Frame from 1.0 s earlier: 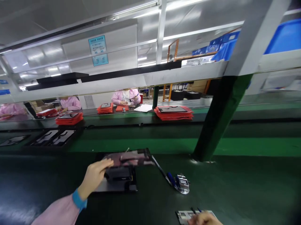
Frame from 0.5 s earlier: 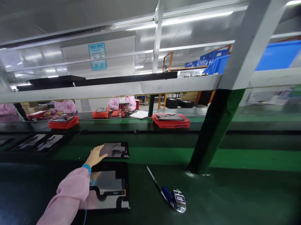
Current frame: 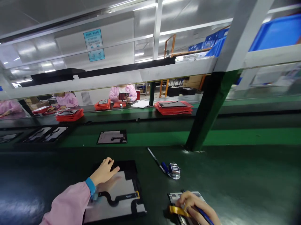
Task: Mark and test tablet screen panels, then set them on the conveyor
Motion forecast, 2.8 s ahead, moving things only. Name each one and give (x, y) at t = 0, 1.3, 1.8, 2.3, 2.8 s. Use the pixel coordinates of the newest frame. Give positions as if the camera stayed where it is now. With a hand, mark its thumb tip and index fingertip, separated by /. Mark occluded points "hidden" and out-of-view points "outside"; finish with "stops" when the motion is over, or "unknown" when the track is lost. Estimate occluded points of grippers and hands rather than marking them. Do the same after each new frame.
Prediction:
tablet screen panel with black border: (114, 195) (115, 224) stops
left hand: (118, 167)/(116, 162) (149, 222)/outside (149, 223)/outside (150, 224)/outside (152, 222)/outside

